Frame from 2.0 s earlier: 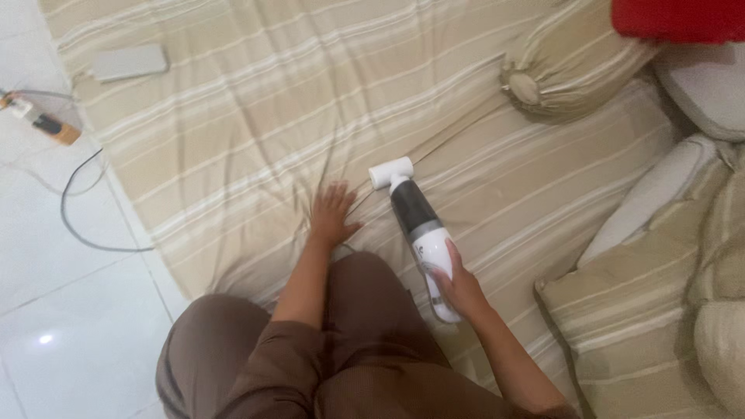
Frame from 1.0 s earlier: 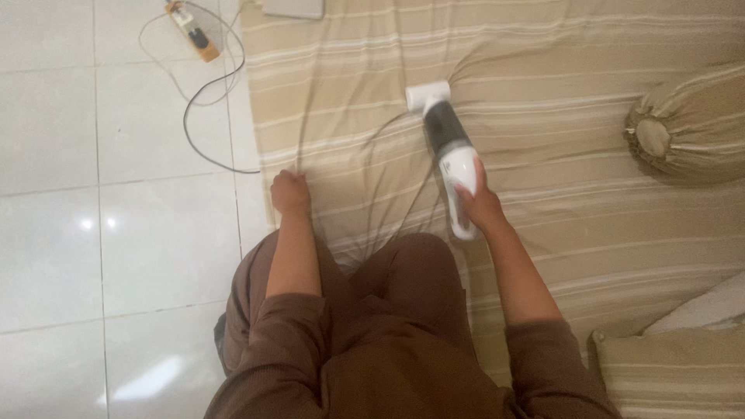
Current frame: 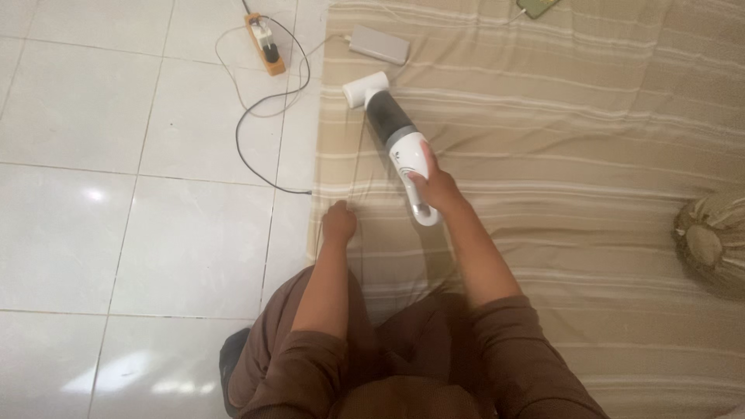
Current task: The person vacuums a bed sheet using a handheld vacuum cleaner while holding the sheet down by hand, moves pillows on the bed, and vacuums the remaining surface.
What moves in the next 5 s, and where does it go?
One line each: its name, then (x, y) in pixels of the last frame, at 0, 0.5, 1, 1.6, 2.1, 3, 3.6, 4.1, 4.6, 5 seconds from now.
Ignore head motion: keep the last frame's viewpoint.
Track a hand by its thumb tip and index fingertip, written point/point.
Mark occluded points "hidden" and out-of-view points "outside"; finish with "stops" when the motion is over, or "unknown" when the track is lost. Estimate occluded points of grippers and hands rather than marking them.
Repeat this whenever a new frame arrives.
white and black handheld vacuum cleaner: (400, 142) (447, 201) (500, 246) (460, 124) (515, 287) (509, 168) (546, 362) (531, 239) (534, 245) (560, 375)
left hand: (347, 211)/(345, 209) (348, 208)/(341, 204) (421, 238)/(413, 201) (425, 239)/(409, 202) (428, 240)/(413, 200) (430, 248)/(407, 207) (437, 243)/(425, 220) (435, 233)/(428, 232) (423, 224)/(417, 225) (418, 220)/(412, 221)
right hand: (408, 175)/(424, 140) (459, 238)/(474, 204) (510, 283)/(531, 252) (460, 157)/(485, 129) (519, 327)/(542, 300) (504, 201)/(533, 176) (545, 407)/(572, 381) (523, 274)/(552, 252) (526, 281)/(554, 259) (558, 416)/(583, 395)

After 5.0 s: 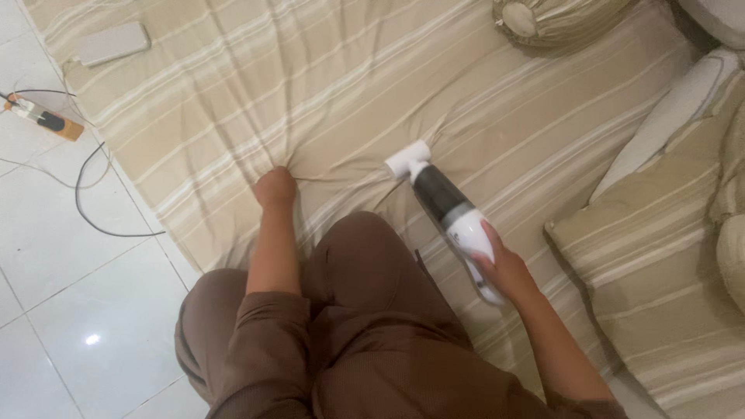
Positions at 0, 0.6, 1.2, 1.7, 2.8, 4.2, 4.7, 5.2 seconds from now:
white and black handheld vacuum cleaner: (456, 218) (390, 95) (449, 180) (453, 174) (492, 210) (497, 176) (506, 129) (490, 59)
left hand: (283, 176)/(282, 180) (283, 180)/(281, 184) (282, 180)/(279, 187) (370, 175)/(363, 157) (348, 164)/(347, 161) stops
right hand: (470, 252)/(483, 221) (396, 130)/(413, 97) (460, 216)/(476, 183) (462, 207)/(478, 175) (499, 246)/(519, 216) (502, 208)/(527, 183) (506, 161)/(532, 141) (481, 86)/(512, 64)

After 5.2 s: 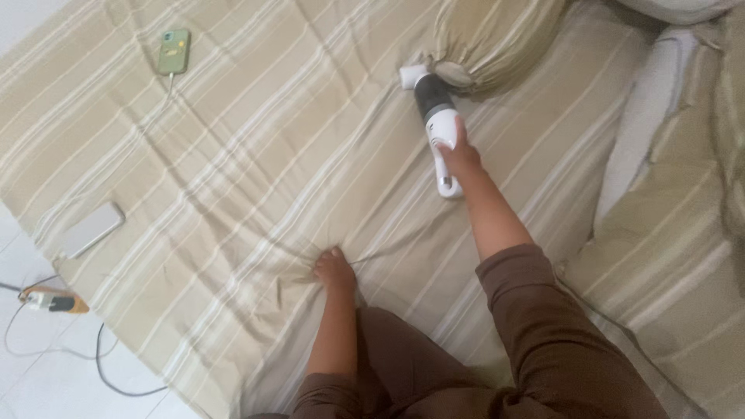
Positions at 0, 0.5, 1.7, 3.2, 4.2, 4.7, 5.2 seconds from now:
white and black handheld vacuum cleaner: (438, 120) (495, 242) (491, 194) (498, 189) (410, 86) (414, 119) (417, 187)
left hand: (340, 261)/(334, 254) (341, 255)/(332, 249) (442, 286)/(410, 239) stops
right hand: (439, 146)/(461, 116) (507, 278)/(527, 243) (495, 229)/(518, 196) (502, 224)/(529, 192) (418, 111)/(431, 78) (423, 148)/(440, 113) (436, 218)/(447, 183)

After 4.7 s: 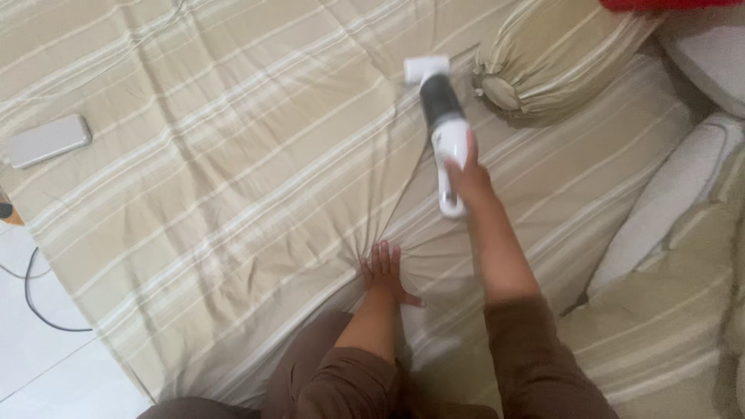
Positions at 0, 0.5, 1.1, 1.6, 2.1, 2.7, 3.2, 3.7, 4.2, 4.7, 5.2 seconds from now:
white and black handheld vacuum cleaner: (447, 128) (430, 202) (372, 76) (405, 211) (339, 160) (302, 131) (331, 262) (219, 146) (254, 213) (281, 267) (136, 213)
left hand: (422, 309)/(396, 246) (424, 310)/(397, 246) (423, 306)/(398, 246) (418, 302)/(398, 242) (260, 267)/(233, 248) (265, 267)/(239, 246) (261, 265)/(237, 246) (266, 264)/(241, 245) (266, 261)/(239, 242) (176, 300)/(135, 304) (164, 305)/(121, 318)
right hand: (446, 162)/(475, 131) (441, 242)/(462, 208) (375, 109)/(396, 72) (419, 247)/(438, 209) (358, 193)/(370, 153) (320, 165)/(332, 125) (355, 299)/(363, 255) (245, 177)/(245, 133) (283, 244)/(285, 200) (311, 295)/(307, 248) (175, 238)/(164, 193)

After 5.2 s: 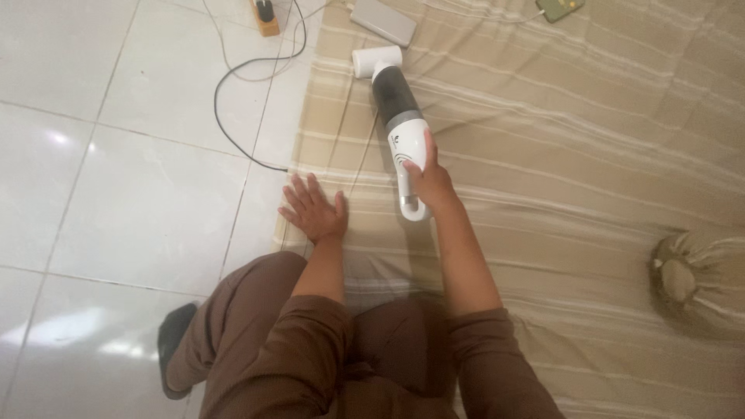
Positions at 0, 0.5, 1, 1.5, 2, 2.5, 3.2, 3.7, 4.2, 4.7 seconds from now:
white and black handheld vacuum cleaner: (403, 126) (442, 244) (417, 197) (351, 111) (451, 267) (403, 215) (388, 238) (407, 256) (348, 120) (417, 227)
left hand: (339, 194)/(308, 174) (341, 194)/(308, 175) (342, 194)/(310, 175) (342, 194)/(311, 176) (340, 193)/(312, 175) (289, 195)/(282, 197) (272, 191)/(272, 193) (276, 191)/(276, 195) (287, 191)/(283, 197) (281, 186)/(275, 188)
right hand: (407, 164)/(431, 131) (455, 286)/(476, 250) (432, 238)/(450, 200) (362, 153)/(377, 111) (465, 312)/(488, 271) (417, 257)/(436, 216) (405, 283)/(418, 240) (425, 301)/(445, 258) (353, 159)/(375, 119) (425, 269)/(448, 230)

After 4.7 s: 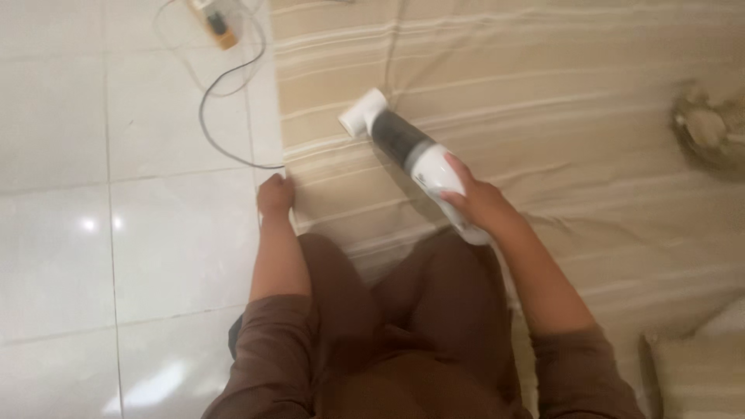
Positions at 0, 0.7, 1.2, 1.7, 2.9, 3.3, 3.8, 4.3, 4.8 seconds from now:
white and black handheld vacuum cleaner: (420, 161) (521, 179) (500, 114) (586, 302) (574, 317) (571, 337) (552, 208) (613, 383) (605, 281)
left hand: (286, 178)/(282, 183) (443, 204)/(430, 167) (443, 203)/(427, 162) (443, 200)/(428, 159) (452, 179)/(444, 182) (451, 180)/(446, 179) (451, 181)/(446, 179) (447, 179)/(441, 178) (453, 181)/(447, 177)
right hand: (442, 196)/(451, 153) (528, 215)/(552, 181) (497, 150)/(524, 120) (589, 345)/(611, 312) (578, 363)/(598, 334) (578, 386)/(596, 356) (541, 246)/(573, 223) outside/(637, 401) (594, 318)/(627, 303)

